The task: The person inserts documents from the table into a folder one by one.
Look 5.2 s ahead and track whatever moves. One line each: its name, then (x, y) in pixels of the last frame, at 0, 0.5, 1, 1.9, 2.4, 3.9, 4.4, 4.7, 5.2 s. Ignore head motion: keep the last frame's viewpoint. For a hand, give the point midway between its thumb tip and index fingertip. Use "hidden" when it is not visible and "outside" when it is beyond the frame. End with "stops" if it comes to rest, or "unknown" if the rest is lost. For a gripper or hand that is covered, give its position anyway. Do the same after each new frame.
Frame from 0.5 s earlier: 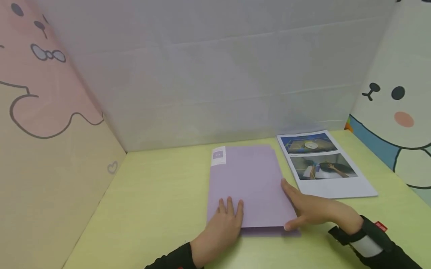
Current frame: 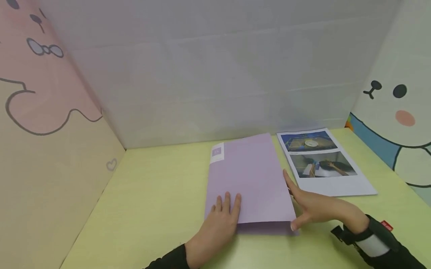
purple clip folder: (248, 185) (246, 183) (241, 186) (224, 185) stops
left hand: (233, 205) (228, 199) (210, 190) (168, 184) (168, 197) (207, 194) (213, 194) (214, 194) unknown
right hand: (287, 197) (270, 199) (260, 199) (261, 197) (262, 196) (265, 195) (267, 194) (266, 192) (252, 188)

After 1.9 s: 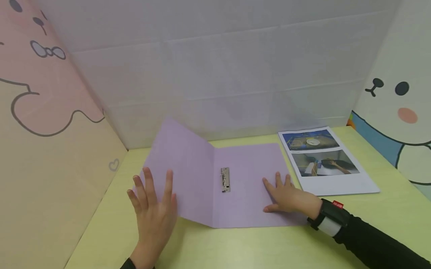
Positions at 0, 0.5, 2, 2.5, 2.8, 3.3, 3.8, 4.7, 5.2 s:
left hand: (171, 184) (171, 196) (210, 193) (215, 193) (216, 193) unknown
right hand: (263, 196) (264, 195) (267, 194) (269, 193) (268, 191) (254, 187) (240, 192) (230, 187) (229, 187)

